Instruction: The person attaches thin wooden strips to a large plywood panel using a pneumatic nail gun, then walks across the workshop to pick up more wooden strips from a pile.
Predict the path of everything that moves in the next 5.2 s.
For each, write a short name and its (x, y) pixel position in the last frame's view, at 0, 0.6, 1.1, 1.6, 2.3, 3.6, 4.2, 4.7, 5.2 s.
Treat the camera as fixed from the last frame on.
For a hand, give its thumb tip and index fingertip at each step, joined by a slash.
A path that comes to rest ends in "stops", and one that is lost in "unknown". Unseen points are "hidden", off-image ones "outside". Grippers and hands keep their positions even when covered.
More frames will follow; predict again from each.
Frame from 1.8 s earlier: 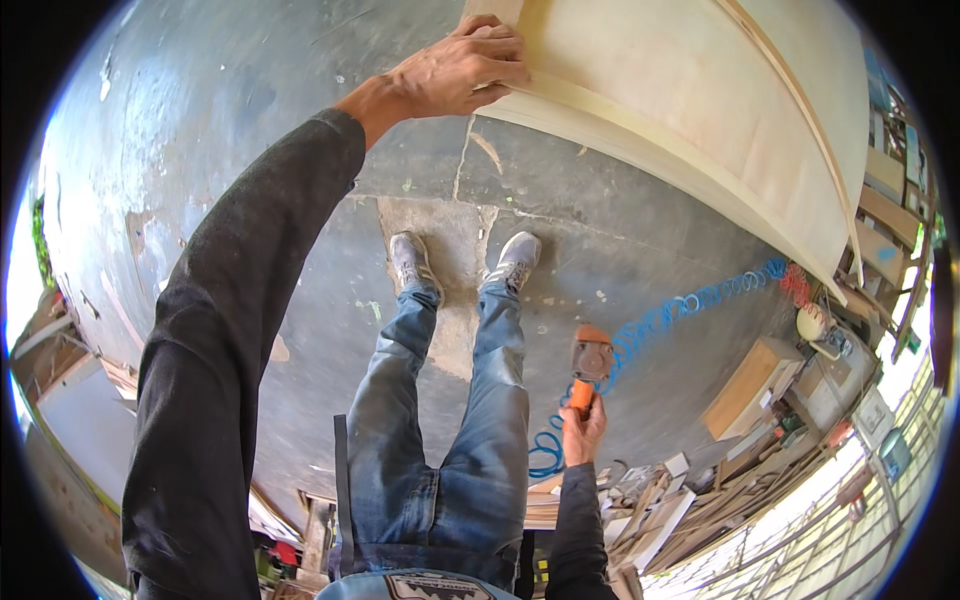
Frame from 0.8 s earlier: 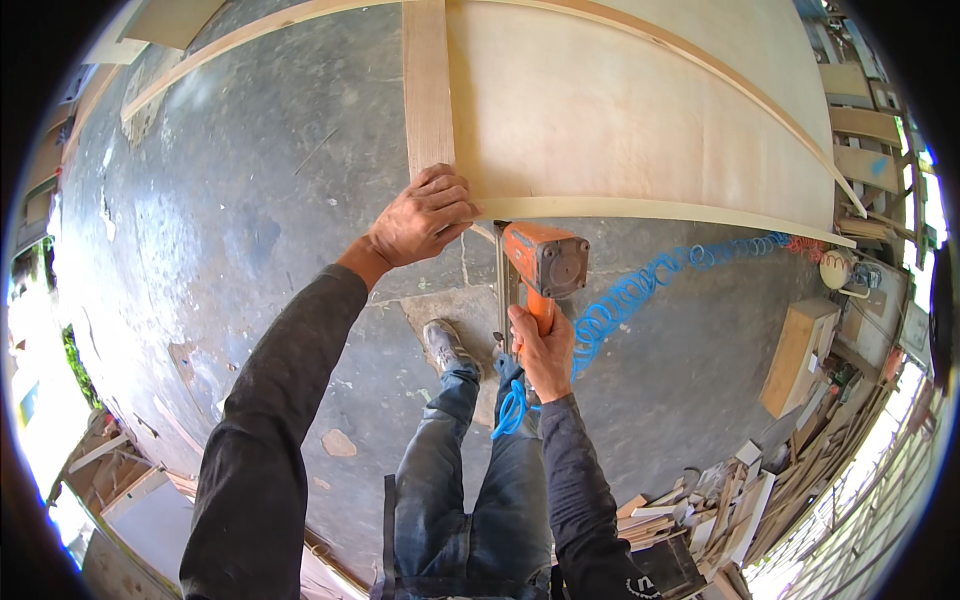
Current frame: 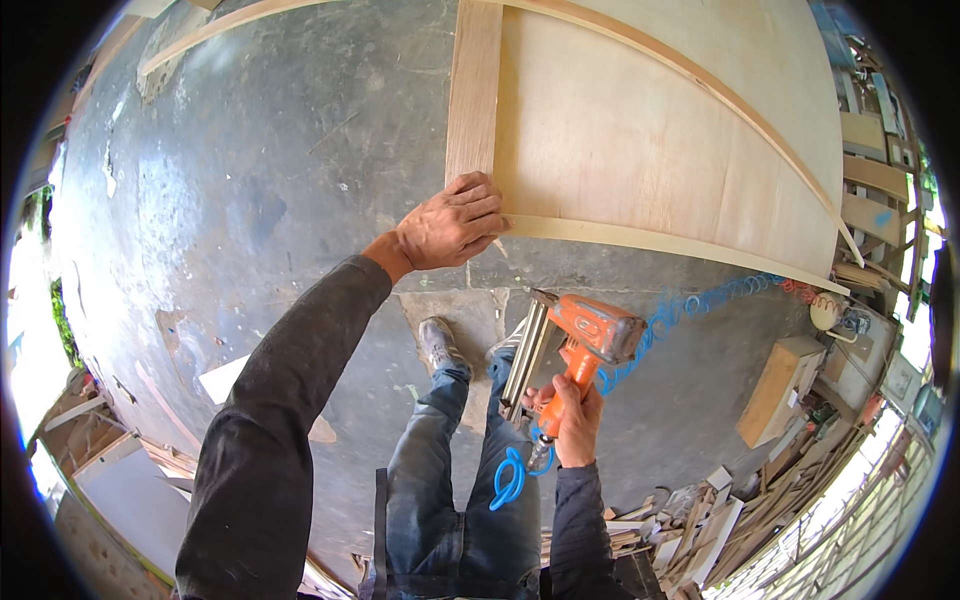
orange pneumatic nail gun: (582, 342) (591, 289) (589, 309) (583, 299) (564, 271) (562, 262) (572, 267) (564, 263) (592, 372)
blue coiled air hose: (660, 319) (632, 321) (639, 359) (637, 357) (631, 349) (629, 332) (635, 335) (636, 361) (665, 351)
pale thin wooden strip: (675, 244) (685, 248) (674, 247) (675, 245) (674, 246) (674, 244) (677, 247) (677, 246) (700, 245)
left hand: (492, 234)/(502, 227) (481, 225)/(508, 221) (468, 219)/(508, 219) (470, 232)/(511, 221) (489, 231)/(511, 216) (482, 237)/(513, 217) (479, 232)/(509, 220) (477, 231)/(507, 213) (484, 227)/(498, 198)
right hand: (560, 376)/(554, 375) (560, 328)/(560, 304) (558, 352)/(560, 326) (552, 341)/(554, 316) (536, 325)/(537, 296) (531, 310)/(532, 299) (537, 316)/(539, 298) (529, 313)/(533, 294) (571, 400)/(590, 384)

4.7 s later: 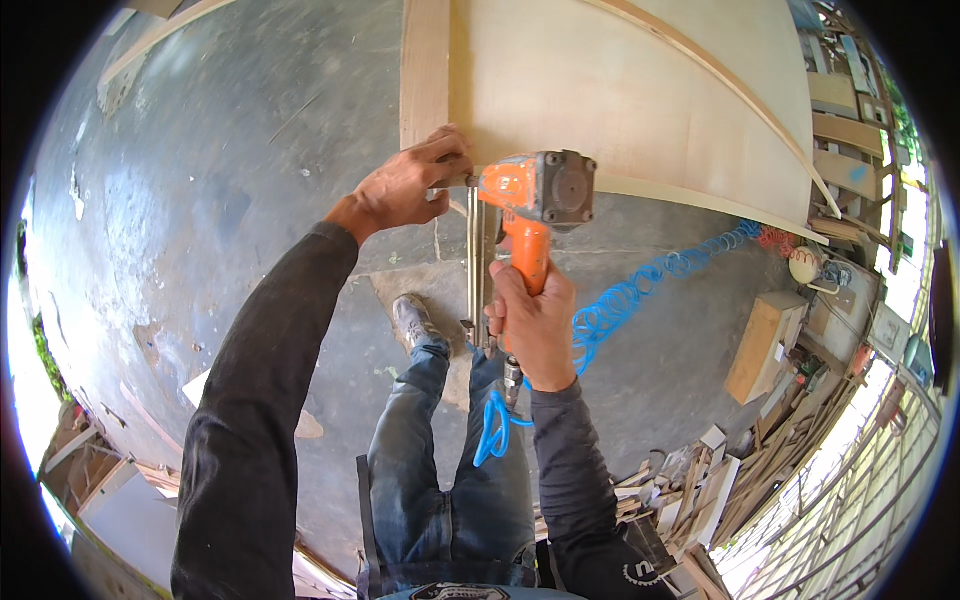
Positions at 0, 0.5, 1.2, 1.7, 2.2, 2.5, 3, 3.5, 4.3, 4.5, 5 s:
orange pneumatic nail gun: (528, 210) (572, 329) (591, 402) (644, 359) (712, 269) (725, 242) (721, 238) (724, 239) (707, 249) (687, 238) (680, 236)
blue coiled air hose: (615, 306) (645, 302) (675, 359) (693, 348) (751, 275) (767, 250) (750, 263) (759, 254) (754, 254) (735, 262) (727, 253)
pale thin wooden strip: (645, 189) (670, 191) (686, 184) (683, 186) (670, 192) stops
left hand: (438, 192)/(466, 171) (445, 188)/(457, 157) (621, 182)/(634, 159) (649, 191)/(657, 175) (644, 200)/(659, 179) (646, 204)/(660, 184) (648, 205)/(656, 189) (652, 205)/(659, 189) (591, 201)/(604, 172) (571, 201)/(585, 172) (566, 200)/(583, 172)
right hand: (496, 264)/(499, 247) (552, 360)/(570, 342) (595, 422)/(602, 403) (639, 386)/(645, 368) (699, 297)/(693, 288) (711, 273)/(703, 262) (710, 268)/(701, 255) (711, 267)/(704, 257) (692, 283)/(686, 265) (675, 274)/(668, 259) (667, 272)/(660, 259)

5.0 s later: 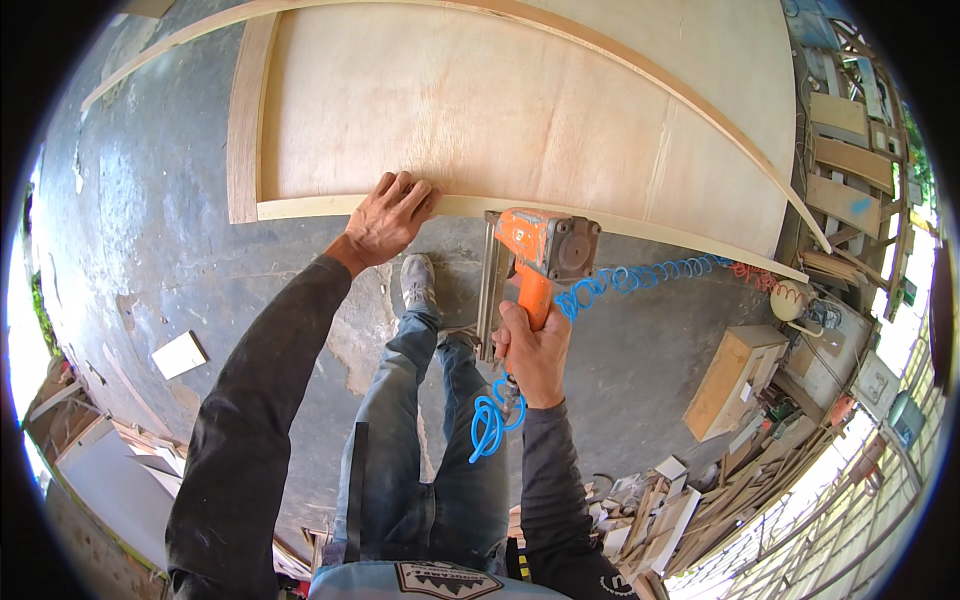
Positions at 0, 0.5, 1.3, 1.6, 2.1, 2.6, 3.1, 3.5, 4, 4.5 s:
orange pneumatic nail gun: (535, 259) (531, 258) (543, 261) (491, 261) (457, 250) (457, 248) (466, 250) (419, 252) (394, 236) (398, 241)
blue coiled air hose: (603, 283) (600, 285) (611, 281) (570, 295) (539, 289) (538, 292) (542, 286) (510, 302) (478, 293) (482, 293)
pale thin wooden strip: (547, 210) (547, 211) (556, 214) (557, 217) (566, 218) (567, 218) (576, 218) (565, 217) (558, 212) (565, 215)
left hand: (422, 216)/(437, 186) (422, 215)/(437, 188) (426, 218)/(441, 190) (378, 218)/(384, 185) (368, 220)/(377, 185) (372, 219)/(378, 185) (374, 219)/(380, 186) (312, 222)/(313, 190) (316, 221)/(321, 190) (317, 220)/(324, 190)
right hand: (505, 302)/(507, 286) (501, 300)/(503, 283) (511, 304)/(516, 285) (462, 308)/(466, 290) (429, 301)/(434, 281) (431, 298)/(435, 279) (440, 299)/(443, 283) (393, 305)/(398, 283) (373, 291)/(377, 272) (377, 295)/(381, 276)

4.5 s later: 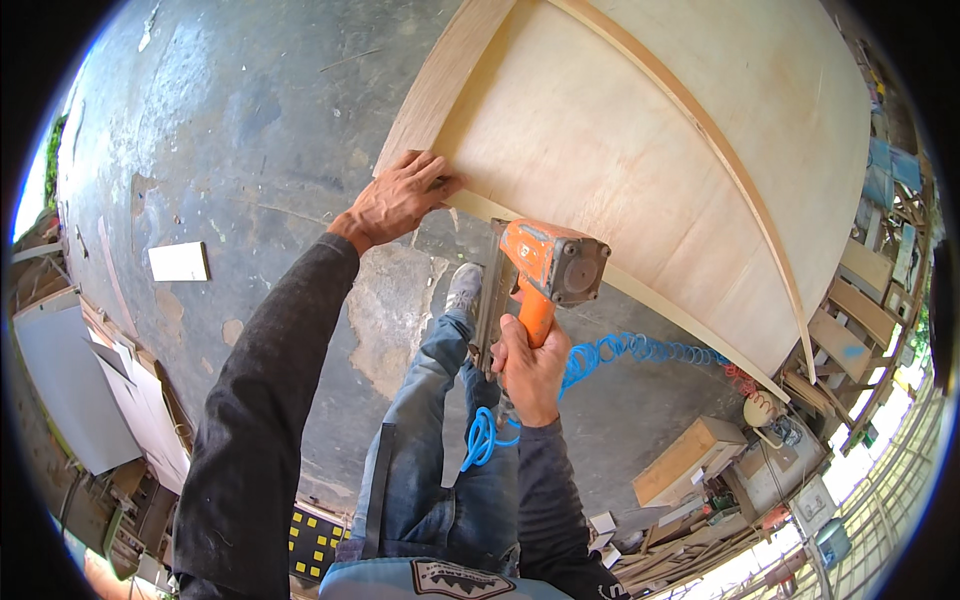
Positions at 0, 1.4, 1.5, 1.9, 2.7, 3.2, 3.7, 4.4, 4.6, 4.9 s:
orange pneumatic nail gun: (542, 274) (615, 426) (634, 454) (664, 518) (645, 525) (644, 502) stops
blue coiled air hose: (603, 351) (683, 399) (694, 427) (703, 482) (697, 485) (686, 466) (680, 468) stops
pale thin wooden strip: (622, 280) (770, 366) stops
left hand: (440, 205)/(465, 182) (516, 440)/(555, 388) (555, 484)/(598, 442) (618, 504)/(653, 494) (704, 476)/(708, 472) (712, 464)/(710, 460) (692, 434)/(693, 430) stops
right hand: (505, 315)/(509, 297) (589, 443)/(581, 451) (609, 469)/(599, 474) (653, 522)/(657, 509) (648, 523)/(646, 522) (649, 496)/(647, 498) stops

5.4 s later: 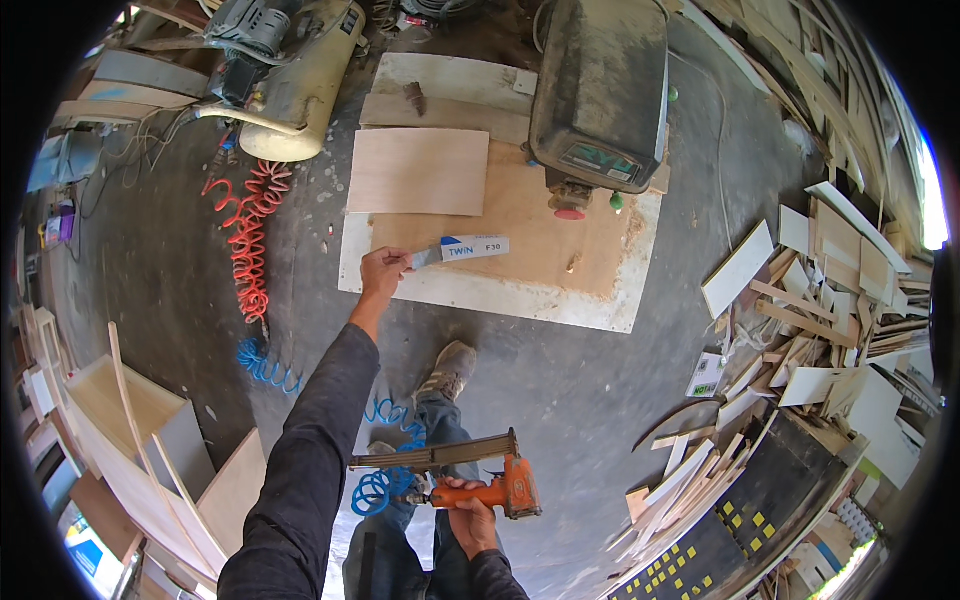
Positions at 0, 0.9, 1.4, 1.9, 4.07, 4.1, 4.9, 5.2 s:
orange pneumatic nail gun: (486, 484) (473, 476) outside outside (187, 561) (186, 552) (280, 530) (264, 521)
blue coiled air hose: (386, 472) (384, 516) outside outside outside outside (309, 564) (298, 565)
pale thin wooden strip: (190, 502) (190, 502) (190, 502) (190, 502) (190, 502) (190, 502) (230, 549) (224, 548)
strip of brad nails: (423, 258) (300, 403) outside outside hidden hidden hidden hidden
left hand: (410, 255)/(407, 255) (314, 432)/(307, 406) outside outside outside outside (223, 495)/(210, 489) (220, 493)/(209, 491)
right hand: (460, 502)/(468, 488) (456, 507)/(459, 489) outside outside (213, 580)/(202, 564) (209, 570)/(199, 554) (294, 553)/(295, 535) (280, 550)/(281, 529)

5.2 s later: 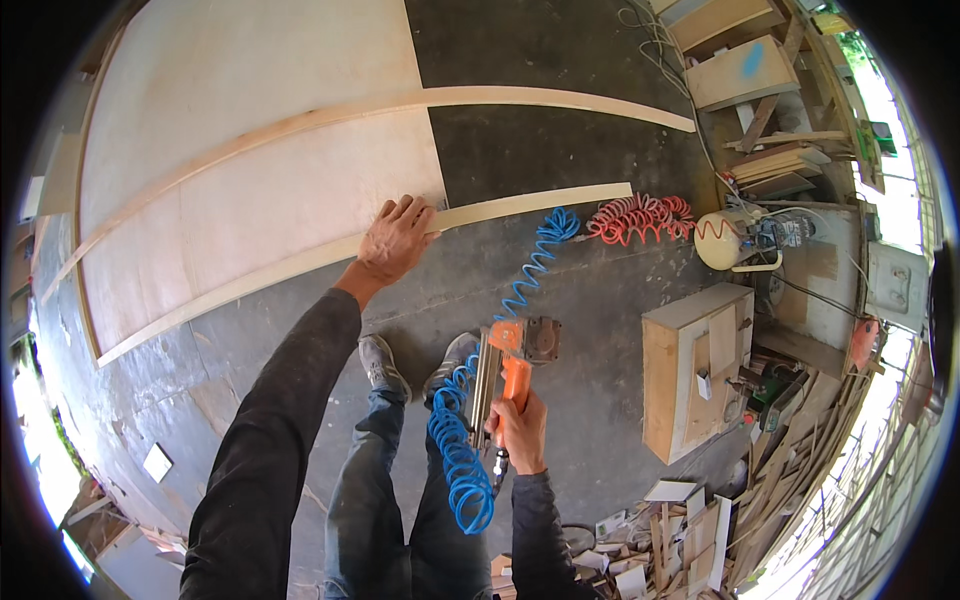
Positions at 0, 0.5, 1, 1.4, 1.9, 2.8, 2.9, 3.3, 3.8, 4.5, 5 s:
orange pneumatic nail gun: (518, 357) (547, 304) (518, 248) (502, 246) (499, 246) (496, 251) (498, 256) (521, 352) (483, 346) (446, 260) (435, 255)
blue coiled air hose: (453, 427) (475, 416) (464, 387) (460, 388) (461, 388) (458, 390) (458, 392) (443, 430) (425, 444) (406, 421) (401, 416)
left hand: (434, 236)/(431, 216) (436, 243)/(434, 224) (432, 250)/(437, 225) (439, 248)/(440, 229) (442, 248)/(441, 228) (442, 250)/(444, 221) (443, 249)/(445, 222) (399, 250)/(397, 226) (329, 270)/(321, 251) stops
right hand: (497, 401)/(501, 377) (529, 355)/(527, 328) (502, 310)/(496, 282) (491, 309)/(491, 308) (490, 306)/(483, 289) (486, 309)/(479, 289) (488, 312)/(481, 294) (500, 395)/(500, 371) (461, 396)/(463, 369) (425, 320)/(429, 298) (419, 316)/(422, 294)

